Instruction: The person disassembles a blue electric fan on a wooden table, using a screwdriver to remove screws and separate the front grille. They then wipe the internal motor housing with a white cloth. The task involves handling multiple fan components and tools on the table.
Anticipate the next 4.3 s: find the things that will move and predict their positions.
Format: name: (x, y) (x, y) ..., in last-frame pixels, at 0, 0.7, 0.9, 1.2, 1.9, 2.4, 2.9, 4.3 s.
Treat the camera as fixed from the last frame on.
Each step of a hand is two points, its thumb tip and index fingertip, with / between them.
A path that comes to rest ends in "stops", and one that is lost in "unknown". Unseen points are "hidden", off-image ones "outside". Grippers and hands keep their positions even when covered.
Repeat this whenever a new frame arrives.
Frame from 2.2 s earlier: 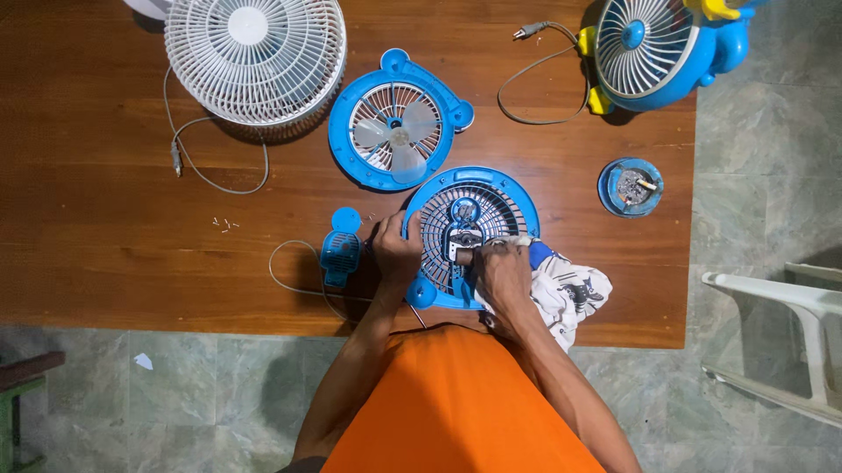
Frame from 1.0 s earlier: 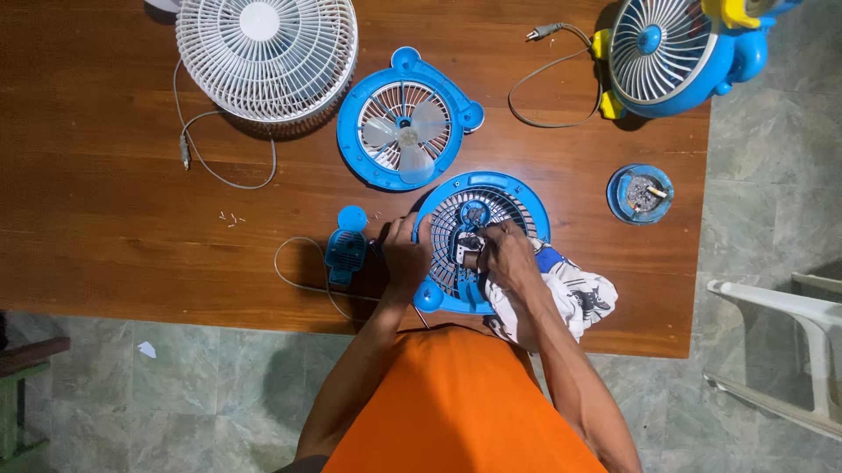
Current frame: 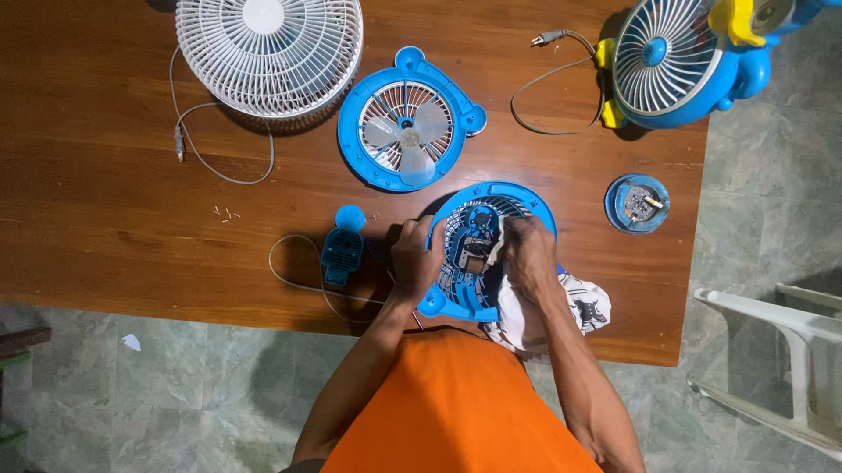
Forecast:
blue fan rear housing with motor: (487, 252) (486, 253) (489, 254) (490, 254) (490, 256) (490, 253) (491, 254) (500, 263)
left hand: (443, 224)/(433, 219) (442, 224)/(434, 219) (448, 225)/(438, 217) (453, 227)/(443, 217) (454, 228)/(444, 219) (454, 227)/(446, 218) (453, 228)/(443, 217) (466, 234)/(457, 227)
right hand: (511, 230)/(506, 220) (508, 231)/(501, 222) (501, 224)/(498, 226) (494, 217)/(498, 213) (495, 219)/(495, 214) (494, 214)/(495, 208) (514, 231)/(516, 221) (471, 241)/(470, 233)

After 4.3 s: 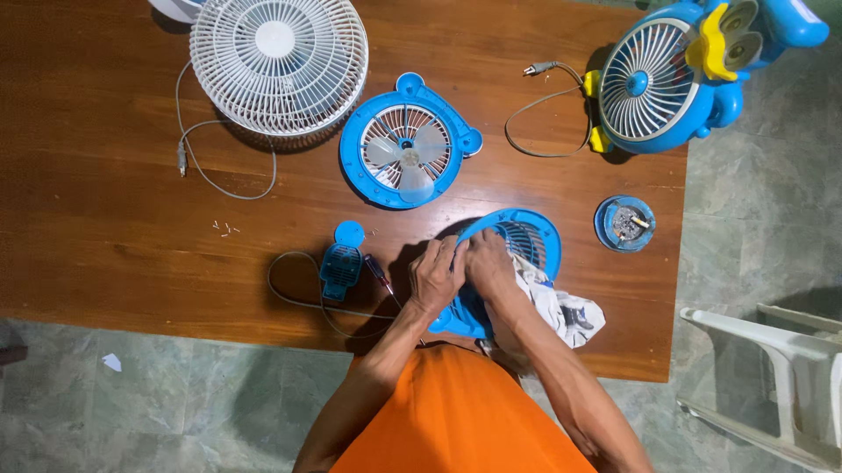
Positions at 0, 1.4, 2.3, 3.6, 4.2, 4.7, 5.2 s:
blue fan rear housing with motor: (497, 272) (487, 260) stops
white printed cloth: (550, 307) (556, 311) (543, 318) (535, 321) (536, 318) stops
left hand: (464, 244)/(456, 238) (441, 234)/(433, 228) (439, 235)/(428, 231) (445, 234)/(433, 230) (436, 234)/(427, 231) (441, 236)/(432, 232) (443, 233)/(434, 228)
right hand: (467, 254)/(466, 245) (504, 229)/(504, 222) (501, 254)/(493, 255) (491, 275)/(489, 279) (490, 281)/(496, 283) (469, 277)/(490, 284) (470, 275)/(496, 277)

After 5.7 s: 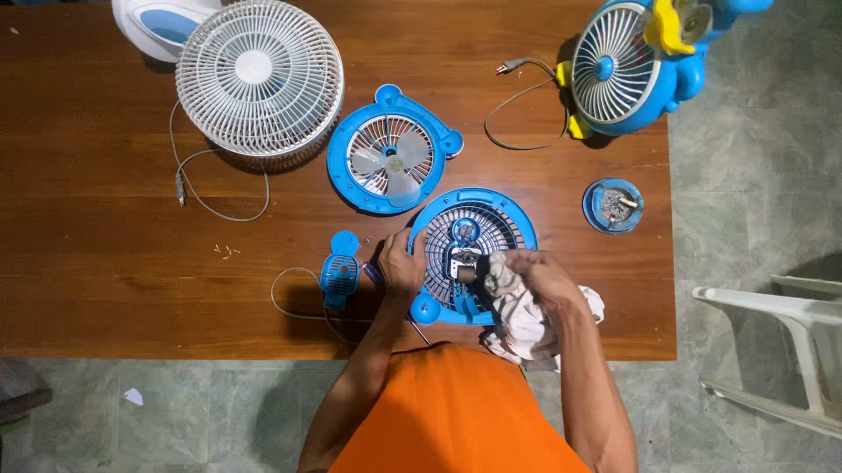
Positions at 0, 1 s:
left hand: (423, 232)/(411, 229) (419, 263)/(405, 243)
right hand: (508, 264)/(495, 262) (536, 251)/(526, 250)

